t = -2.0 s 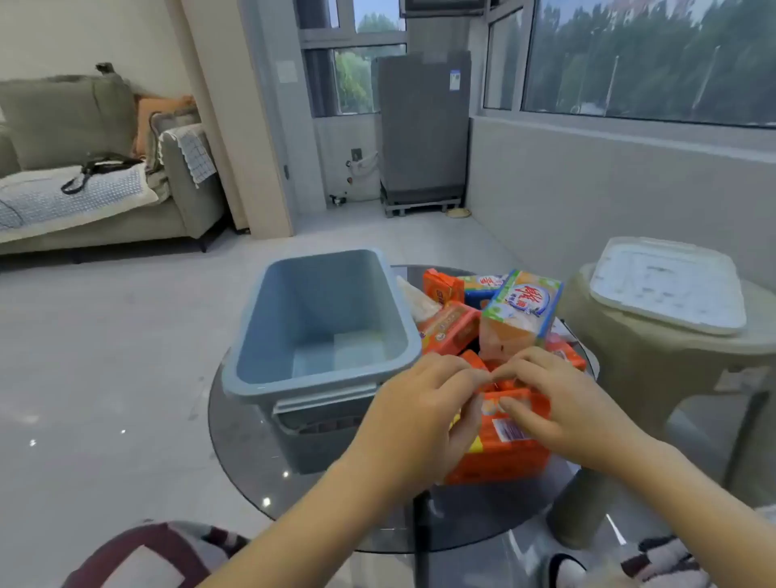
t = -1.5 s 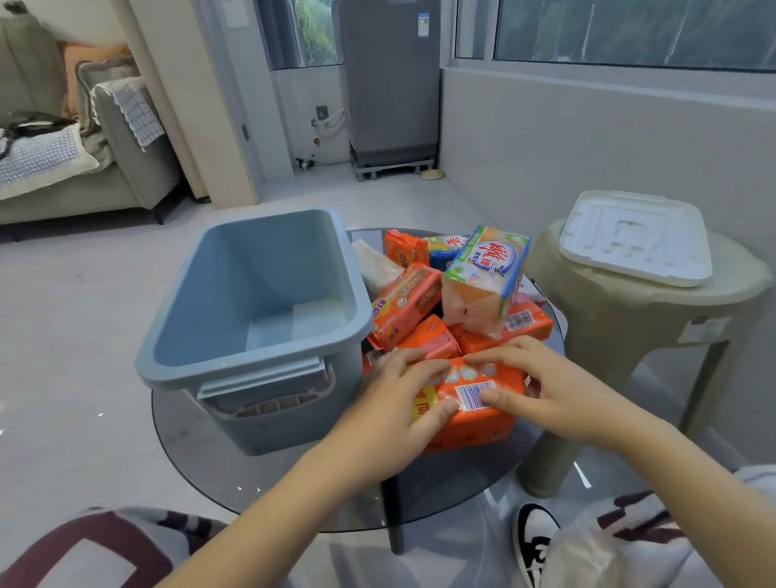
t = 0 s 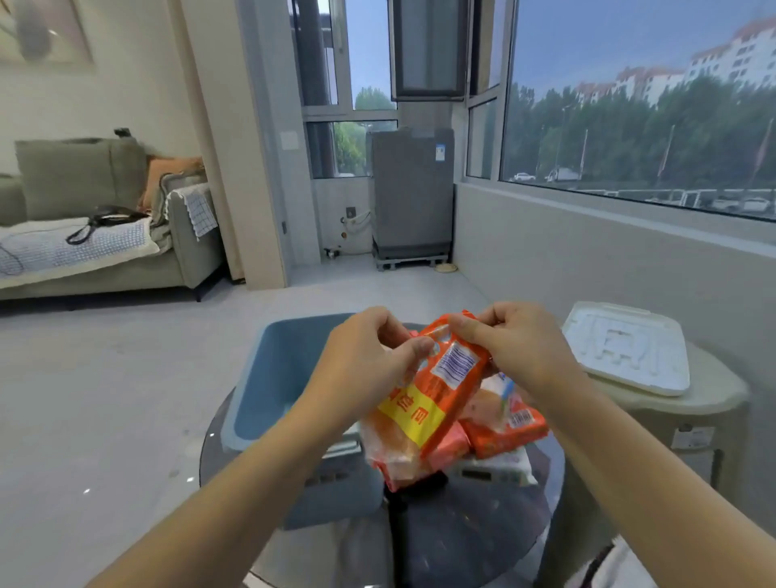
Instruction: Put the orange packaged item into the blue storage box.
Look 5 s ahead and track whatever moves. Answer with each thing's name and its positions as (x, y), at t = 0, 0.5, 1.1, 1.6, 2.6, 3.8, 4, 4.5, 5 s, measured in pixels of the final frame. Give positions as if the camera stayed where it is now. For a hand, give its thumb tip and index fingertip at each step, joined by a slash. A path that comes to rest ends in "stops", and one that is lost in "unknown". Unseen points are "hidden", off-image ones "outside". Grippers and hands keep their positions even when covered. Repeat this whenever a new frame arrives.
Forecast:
orange soap multipack with yellow band: (424, 394) (344, 340) (325, 366) (349, 388) (349, 390) (345, 362) stops
green and blue soap multipack: (491, 398) (491, 398) (491, 398) (491, 398) (491, 398) (492, 378) (493, 380) (465, 324) (346, 349)
left hand: (439, 335)/(411, 347) (358, 298)/(343, 308) (316, 332)/(312, 353) (341, 374)/(333, 380) (353, 373)/(343, 390) (484, 349)/(487, 360) (487, 356)/(489, 366) (461, 308)/(457, 297) (339, 324)/(335, 324)
right hand: (444, 315)/(466, 337) (365, 283)/(381, 299) (352, 326)/(363, 311) (365, 335)/(364, 327) (367, 334)/(368, 330) (501, 368)/(514, 343) (499, 367)/(499, 368) (473, 315)/(467, 308) (351, 330)/(346, 323)

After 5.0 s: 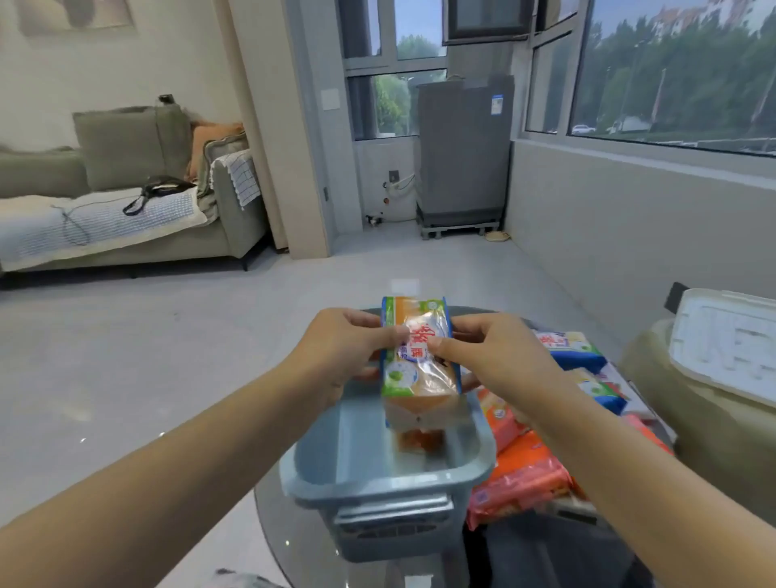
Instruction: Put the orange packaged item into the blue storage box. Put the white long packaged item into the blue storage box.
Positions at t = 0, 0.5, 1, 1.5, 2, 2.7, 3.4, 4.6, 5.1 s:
green and blue soap multipack: (418, 360) (402, 390) (408, 389) (394, 390) (371, 393) (369, 411) (368, 398) (350, 374) (350, 374)
left hand: (413, 333)/(406, 331) (391, 365)/(384, 367) (412, 362)/(386, 369) (397, 360)/(382, 355) (379, 369)/(342, 336) (393, 421)/(376, 384) (378, 406)/(369, 385) (520, 323)/(521, 313) (460, 306)/(457, 291)
right hand: (427, 341)/(419, 330) (415, 356)/(416, 357) (440, 371)/(430, 337) (442, 367)/(434, 335) (444, 368)/(433, 337) (443, 368)/(431, 339) (442, 369)/(431, 338) (546, 365)/(535, 353) (466, 350)/(478, 324)

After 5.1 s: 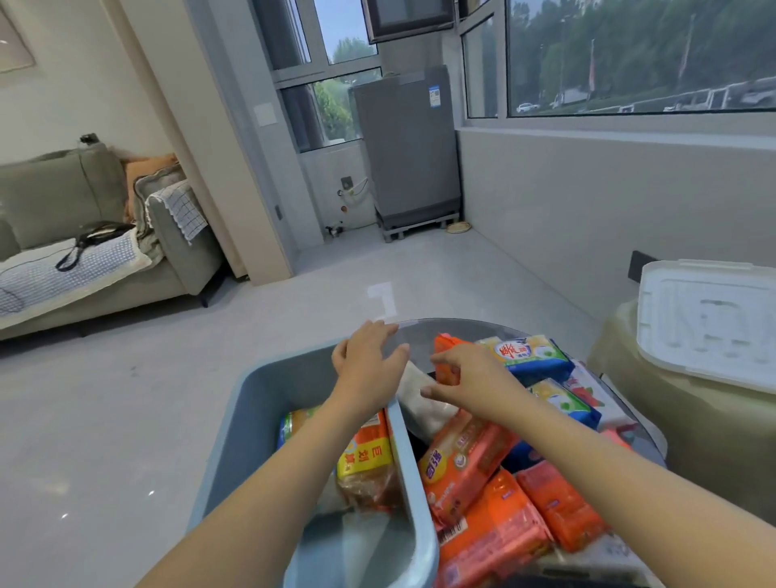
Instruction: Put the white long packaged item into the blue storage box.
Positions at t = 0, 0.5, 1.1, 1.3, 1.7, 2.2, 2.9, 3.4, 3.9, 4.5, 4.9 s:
long white soap pack: (423, 404) (412, 390) (424, 382) (432, 355) (401, 339) (310, 444) (343, 505) (361, 515) (363, 516) (365, 522) (365, 515)
left hand: (400, 337)/(398, 318) (385, 340)/(386, 320) (386, 329)/(387, 317) (389, 313)/(382, 300) (396, 252)/(387, 279) (302, 374)/(314, 384) (343, 425)/(356, 456) (363, 465)/(377, 473) (370, 465)/(363, 501) (372, 466)/(371, 501) (366, 453)/(372, 494)
right hand: (416, 386)/(428, 350) (398, 409)/(431, 397) (419, 357)/(432, 365) (429, 329)/(444, 305) (384, 308)/(413, 262) (352, 389)/(356, 348) (355, 413)/(374, 363) (358, 497)/(374, 369) (354, 484)/(373, 370) (350, 472)/(377, 369) (359, 479)/(371, 376)

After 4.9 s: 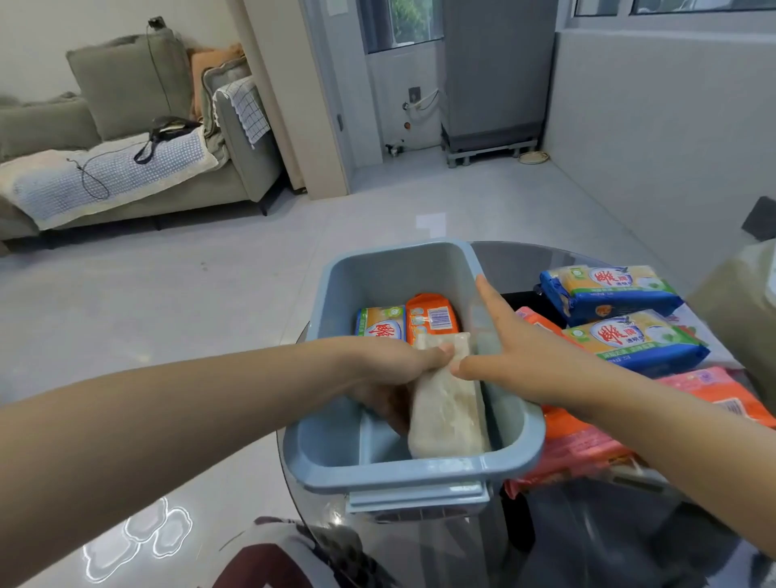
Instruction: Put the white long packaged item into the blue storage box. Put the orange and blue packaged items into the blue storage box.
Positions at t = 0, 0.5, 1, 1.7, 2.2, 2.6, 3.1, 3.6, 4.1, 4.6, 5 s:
long white soap pack: (447, 398) (440, 410) (446, 419) (450, 417) (460, 408) (451, 406) stops
orange soap bar with yellow logo: (558, 366) (558, 366) (558, 366) (558, 366) (558, 366) (558, 366) (558, 366) (558, 366) (583, 373) (594, 364) (683, 390)
orange soap bar with barcode: (715, 398) (715, 398) (715, 398) (715, 398) (715, 398) (715, 398) (715, 398) (712, 423) (701, 421) (696, 421) outside
left hand: (452, 346)/(448, 385) (454, 386)/(454, 394) (457, 397)/(450, 402) (454, 402)/(447, 408) (464, 395)/(463, 389) (454, 313)/(452, 327) (658, 353)/(668, 325) (652, 395)/(624, 361) (606, 376)/(588, 348) (608, 359)/(607, 349) outside
right hand: (453, 362)/(469, 272) (438, 367)/(474, 272) (440, 366)/(465, 270) (441, 355)/(473, 270) (447, 322)/(478, 267) (511, 332)/(500, 300) (670, 384)/(638, 380) (724, 395)/(740, 362) (699, 394)/(720, 375) (713, 382)/(726, 386) (759, 378)/(728, 387)

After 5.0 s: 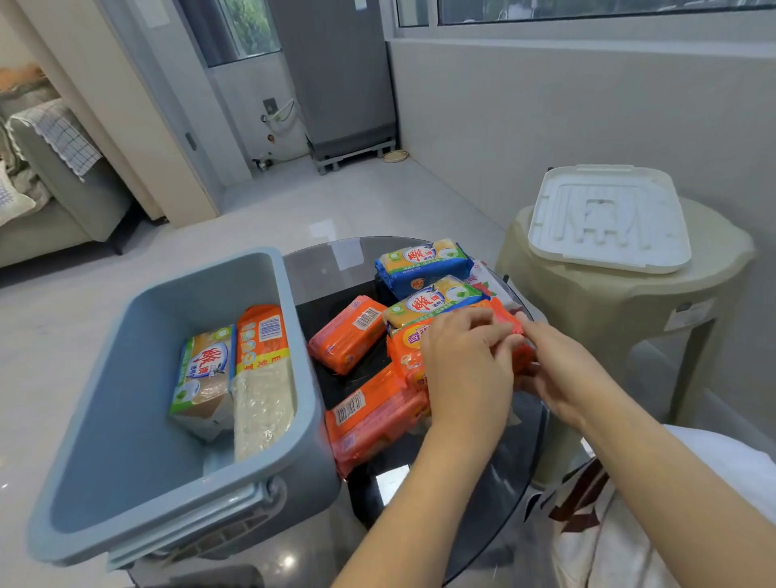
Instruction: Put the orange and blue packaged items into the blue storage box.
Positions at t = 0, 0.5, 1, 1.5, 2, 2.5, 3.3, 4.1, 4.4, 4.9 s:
orange soap bar with yellow logo: (443, 337) (462, 341) (474, 317) (335, 276) (186, 349) (182, 440) (205, 449) (195, 462) (189, 462) (180, 441)
orange soap bar with barcode: (515, 352) (478, 382) (486, 360) (356, 324) hidden hidden hidden hidden hidden (141, 466)
left hand: (513, 326)/(515, 315) (421, 333)/(400, 311) (455, 298)/(433, 283) (301, 270)/(299, 264) (96, 322)/(129, 340) (121, 361)/(107, 323) (123, 365)/(108, 324) (125, 365)/(111, 323) stops
right hand: (513, 312)/(496, 324) (485, 312)/(490, 319) (508, 282)/(494, 292) (368, 231)/(361, 249) (178, 296)/(193, 305) (159, 405)/(161, 420) (198, 441)/(179, 420) (168, 473)/(186, 447) (172, 469)/(167, 461) (175, 432)/(156, 423)

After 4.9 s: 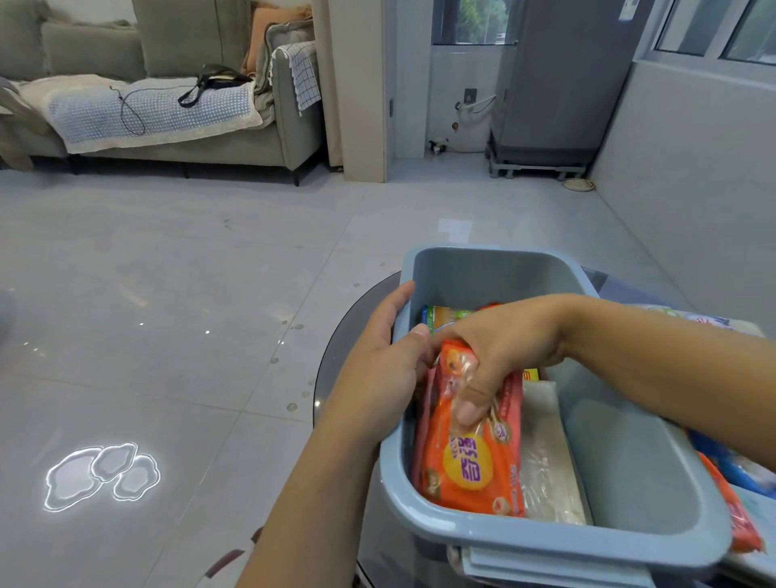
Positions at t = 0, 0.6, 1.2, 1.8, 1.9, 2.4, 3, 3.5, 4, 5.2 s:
orange soap bar with yellow logo: (473, 434) (454, 453) (451, 452) (466, 440) stops
blue and yellow soap bar: (749, 467) (749, 467) (749, 467) (749, 467) (749, 467) (749, 467) (738, 410) (763, 407) (752, 316) outside
blue and yellow soap bar: (703, 321) (703, 321) (703, 321) (703, 321) (703, 321) (703, 321) (703, 321) (703, 321) (709, 354) outside
left hand: (421, 325)/(419, 277) (416, 322)/(417, 277) (417, 326)/(416, 279) (522, 320)/(527, 269) (595, 337)/(608, 284) outside (720, 409)/(677, 372) (762, 387)/(748, 353) (726, 300)/(714, 278) outside
right hand: (461, 418)/(422, 390) (424, 454)/(430, 413) (444, 442)/(434, 401) (589, 392)/(569, 353) (650, 401)/(641, 367) outside outside outside outside outside

